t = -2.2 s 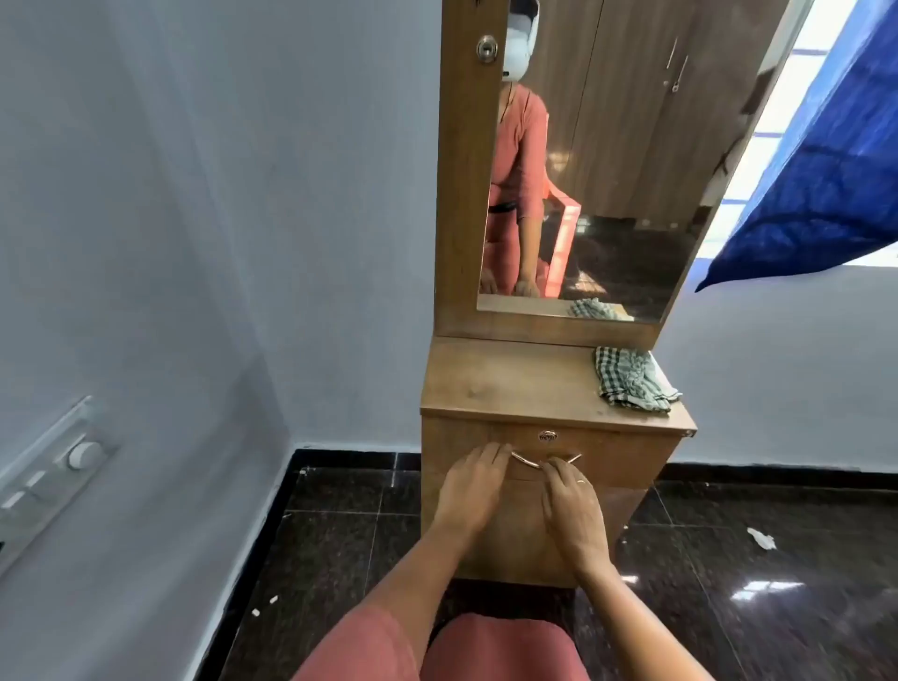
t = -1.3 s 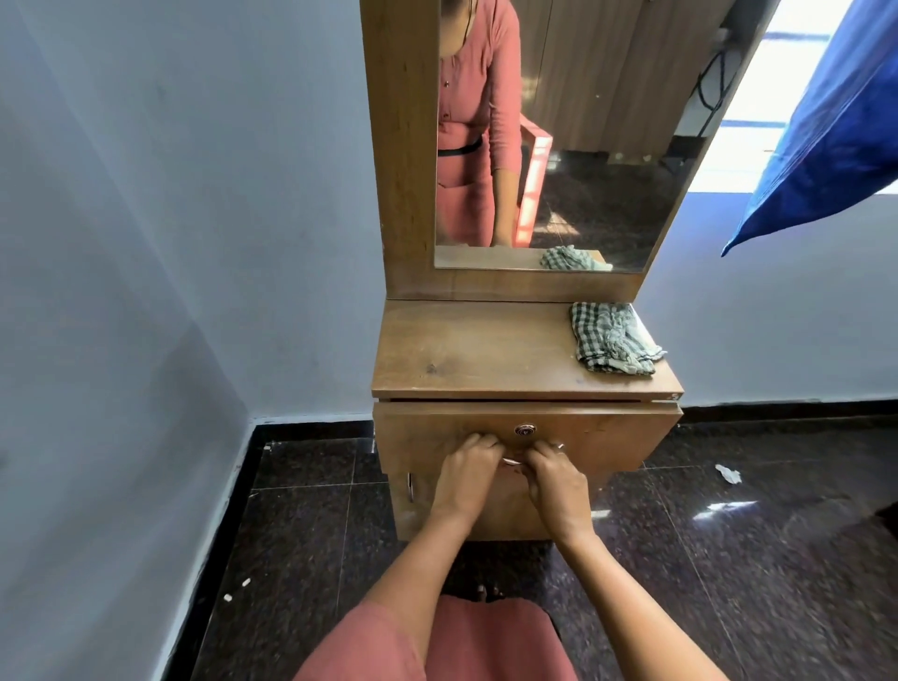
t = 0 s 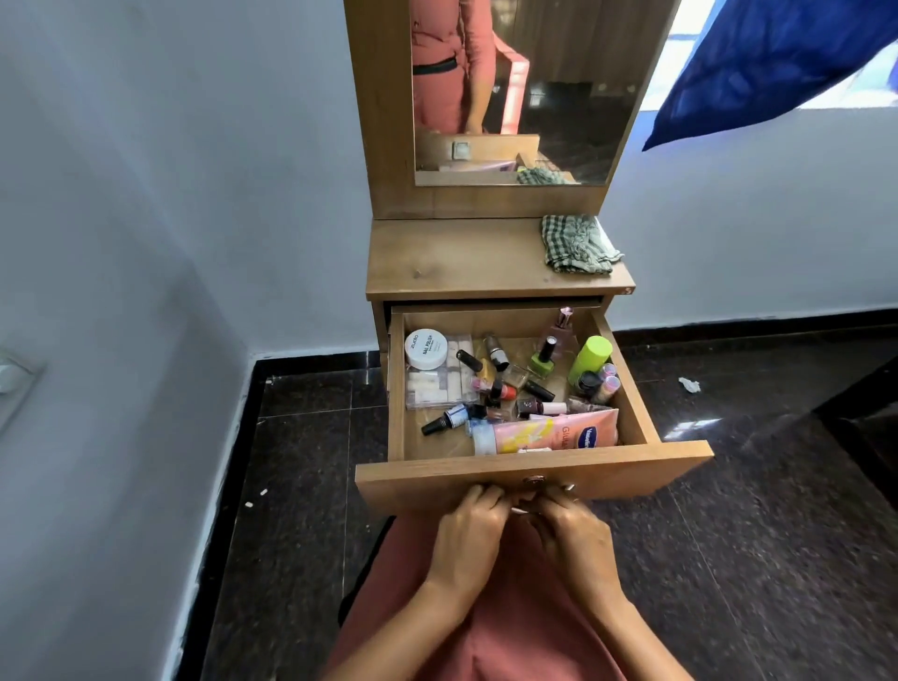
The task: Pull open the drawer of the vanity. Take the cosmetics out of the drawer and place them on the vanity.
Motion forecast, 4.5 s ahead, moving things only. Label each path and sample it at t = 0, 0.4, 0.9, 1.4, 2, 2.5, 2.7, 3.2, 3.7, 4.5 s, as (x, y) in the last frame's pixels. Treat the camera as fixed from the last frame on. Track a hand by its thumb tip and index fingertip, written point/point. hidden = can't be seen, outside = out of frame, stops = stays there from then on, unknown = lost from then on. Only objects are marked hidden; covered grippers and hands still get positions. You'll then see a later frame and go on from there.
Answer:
pink Vaseline lotion tube: (547, 434) (547, 434) (547, 434) (540, 434) (530, 357) (478, 240) (475, 230) (480, 221) (480, 218) (487, 217)
left hand: (507, 551)/(513, 525) (516, 555)/(513, 532) (492, 421)/(497, 403) (486, 449)/(490, 423) (475, 360)/(465, 328) (429, 234)/(431, 248) (424, 231)/(424, 235) (432, 225)/(431, 224) (437, 235)/(436, 226) (534, 420)/(539, 412)
right hand: (522, 527)/(519, 516) (523, 513)/(519, 503) (585, 418)/(571, 404) (586, 423)/(570, 411) (581, 348)/(586, 319) (530, 263)/(540, 244) (528, 244)/(529, 236) (526, 228)/(523, 234) (528, 233)/(520, 229) (567, 422)/(567, 422)

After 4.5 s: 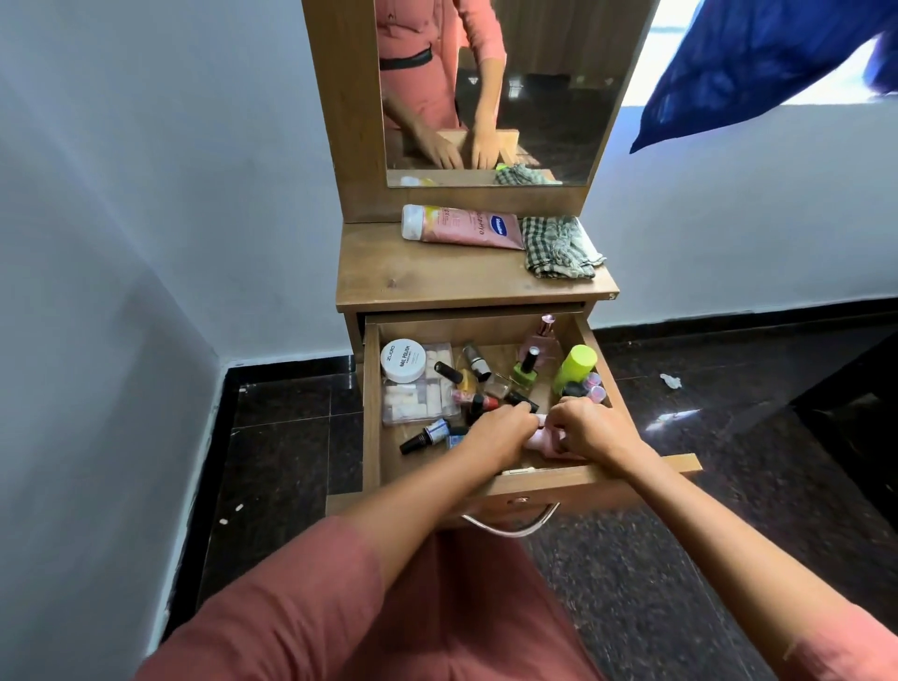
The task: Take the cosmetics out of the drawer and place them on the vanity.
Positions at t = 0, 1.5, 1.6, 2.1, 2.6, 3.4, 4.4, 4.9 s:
pink bottle with white cap: (547, 441) (391, 202) stops
yellow nail polish with black cap: (456, 378) (456, 378) (456, 378) (456, 378) (456, 378) (457, 376) (471, 377) (470, 359)
beige nail polish with black cap: (511, 395) (511, 395) (511, 395) (511, 395) (511, 395) hidden (509, 390) (509, 361)
left hand: (518, 434)/(523, 425) (394, 221)/(379, 206) (381, 213)/(369, 200) (382, 212)/(373, 198) (367, 225)/(365, 214) (441, 379)/(445, 348) (466, 379)/(464, 360) (468, 355)/(467, 337)
right hand: (552, 436)/(552, 434) (411, 236)/(416, 203) (415, 239)/(417, 212) (433, 240)/(430, 222) (437, 249)/(433, 230) (497, 382)/(475, 374) (531, 391)/(528, 386) (504, 359)/(507, 347)

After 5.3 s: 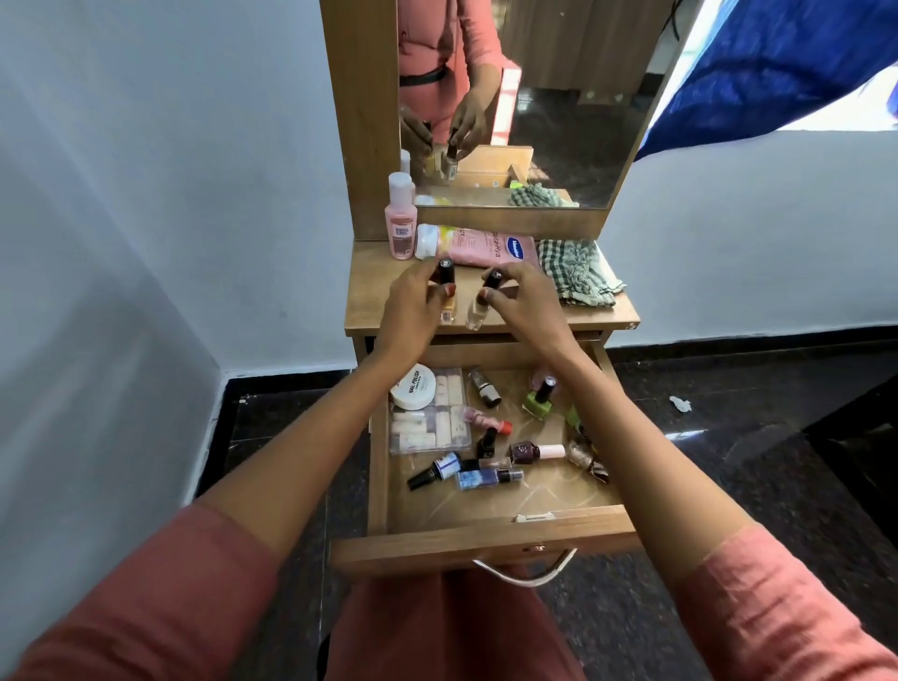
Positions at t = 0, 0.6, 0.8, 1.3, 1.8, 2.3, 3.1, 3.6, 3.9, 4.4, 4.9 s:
yellow nail polish with black cap: (448, 292) (428, 285) (427, 285) (419, 256) stops
beige nail polish with black cap: (484, 299) (445, 284) (444, 284) (434, 255) stops
dark nail polish with black cap: (487, 444) (487, 444) (487, 444) (487, 444) (487, 444) (487, 444) (487, 444) (487, 435) (494, 390) (461, 267) (451, 263)
maroon nail polish with white cap: (536, 452) (536, 452) (536, 452) (536, 452) (536, 452) (536, 452) (531, 452) (516, 436) (521, 392) (493, 268) (469, 257)
left hand: (448, 283)/(448, 259) (426, 285)/(427, 260) (428, 297)/(424, 268) (415, 271)/(416, 242) (401, 279)/(403, 261) (485, 377)/(507, 370) (517, 413)/(516, 409) (486, 442)/(501, 415) (494, 390)/(499, 376) (463, 261)/(469, 243) (452, 234)/(458, 226)
right hand: (482, 288)/(480, 278) (448, 284)/(446, 257) (443, 300)/(449, 270) (437, 281)/(439, 250) (452, 293)/(451, 272) (539, 359)/(529, 351) (542, 453)/(541, 438) (520, 436)/(524, 432) (525, 395)/(521, 377) (494, 266)/(497, 251) (470, 252)/(473, 239)

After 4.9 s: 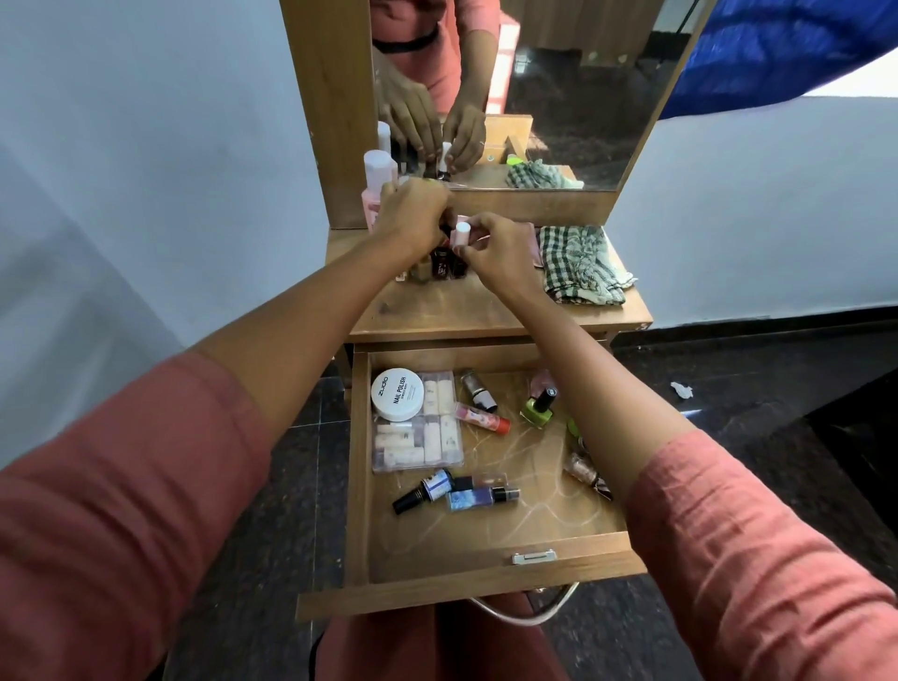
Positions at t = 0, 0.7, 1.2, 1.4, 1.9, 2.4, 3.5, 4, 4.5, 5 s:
black-capped nail polish with blue-white label: (424, 491) (424, 491) (434, 485) (434, 484) (442, 454) (493, 264) (479, 255) (477, 244) stops
small blue spray bottle: (483, 497) (483, 497) (483, 497) (482, 500) (481, 483) (516, 269) (499, 237) stops
left hand: (441, 223)/(448, 214) (475, 308)/(485, 300) (421, 484)/(418, 466) (421, 479)/(418, 467) (444, 453)/(446, 440) (496, 247)/(502, 234) (472, 222)/(488, 214) (466, 396)/(483, 397) (478, 484)/(482, 456) (476, 468)/(481, 458)
right hand: (462, 245)/(465, 228) (491, 326)/(484, 314) (516, 492)/(503, 480) (514, 489)/(502, 480) (489, 474)/(487, 461) (524, 253)/(525, 233) (521, 242)/(523, 210) (523, 384)/(510, 380) (531, 472)/(517, 459) (572, 452)/(562, 450)

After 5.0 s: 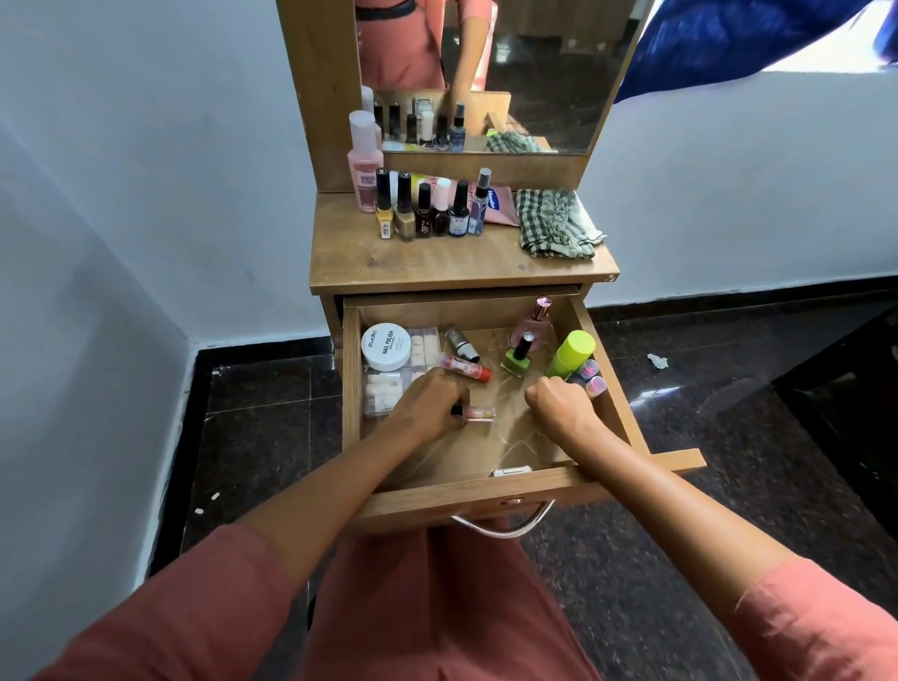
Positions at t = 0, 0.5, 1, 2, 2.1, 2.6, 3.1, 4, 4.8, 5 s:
peach lip gloss with black cap: (473, 413) (475, 390) (472, 280) (504, 216) stops
bronze glitter nail polish: hidden hidden (519, 331) (519, 237) (517, 238) (515, 228) stops
gold nail polish with wide dark cap: (570, 385) (570, 385) (570, 385) (570, 385) (570, 385) (570, 385) (570, 385) (570, 385) (561, 367) (535, 315)
yellow and pink lip balm: (593, 388) (593, 388) (593, 388) (593, 388) (593, 388) (593, 388) (593, 388) (589, 394) (576, 386) (549, 339)
left hand: (461, 410)/(465, 403) (472, 400)/(465, 391) (471, 300)/(470, 279) (494, 213)/(494, 229) (490, 216)/(492, 229) (485, 227)/(486, 236) (482, 225)/(486, 234) (563, 374)/(563, 372) (561, 369)/(558, 361) (535, 312)/(539, 299)
right hand: (548, 394)/(539, 395) (522, 410)/(515, 400) (524, 314)/(521, 297) (514, 210)/(527, 207) (509, 216)/(522, 208) (522, 239)/(526, 225) (514, 219)/(516, 202) (595, 375)/(588, 367) (582, 378)/(578, 375) (562, 321)/(554, 318)

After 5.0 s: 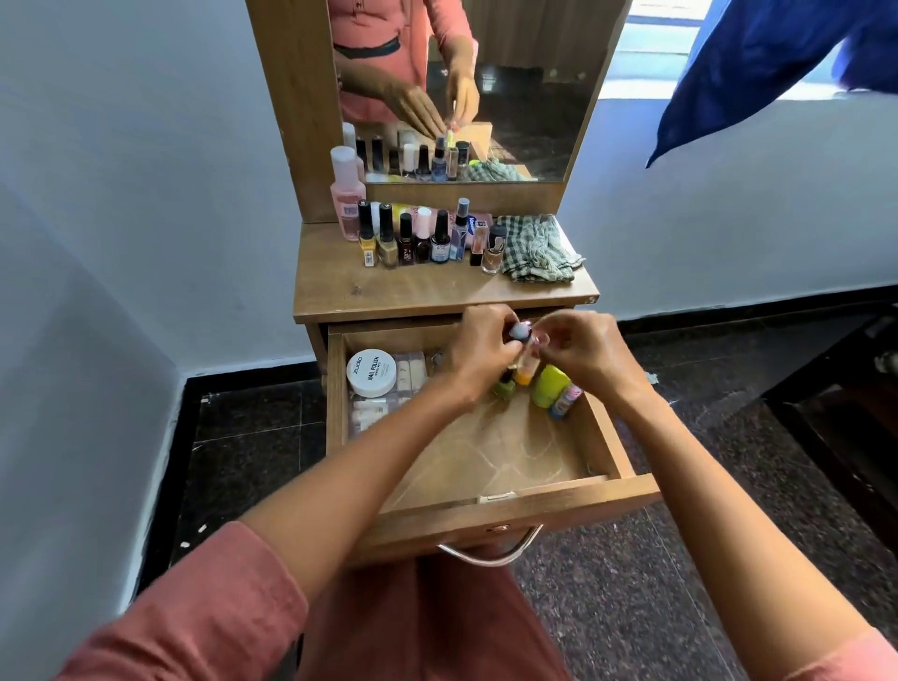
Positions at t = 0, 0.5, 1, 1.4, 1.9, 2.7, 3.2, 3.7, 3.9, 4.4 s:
gold nail polish with wide dark cap: (515, 338) (451, 245) (449, 244) (455, 248) (454, 249) (454, 252) (454, 252) hidden hidden hidden
yellow and pink lip balm: (529, 362) (472, 250) (474, 254) (475, 251) (475, 251) (475, 251) (475, 251) hidden hidden hidden
red and pink lip balm: (452, 392) (452, 392) (452, 392) (452, 392) (452, 392) (455, 393) (465, 374) (475, 261) (481, 261) (483, 258)
blue and pink lip balm: (565, 402) (565, 402) (565, 402) (565, 402) (565, 402) (564, 401) (544, 389) (501, 266) stops
left hand: (515, 336)/(519, 323) (451, 241)/(451, 228) (448, 236)/(445, 225) (455, 240)/(447, 230) (464, 260)/(468, 248) (439, 394)/(443, 383) (464, 368)/(468, 353) (478, 245)/(478, 226) (482, 245)/(485, 230) (477, 238)/(483, 222)
right hand: (542, 344)/(534, 341) (484, 228)/(477, 212) (477, 227)/(478, 214) (484, 237)/(483, 208) (526, 278)/(519, 267) (572, 390)/(581, 383) (548, 383)/(552, 376) (505, 249)/(513, 232) (500, 245)/(506, 228) (503, 251)/(508, 224)

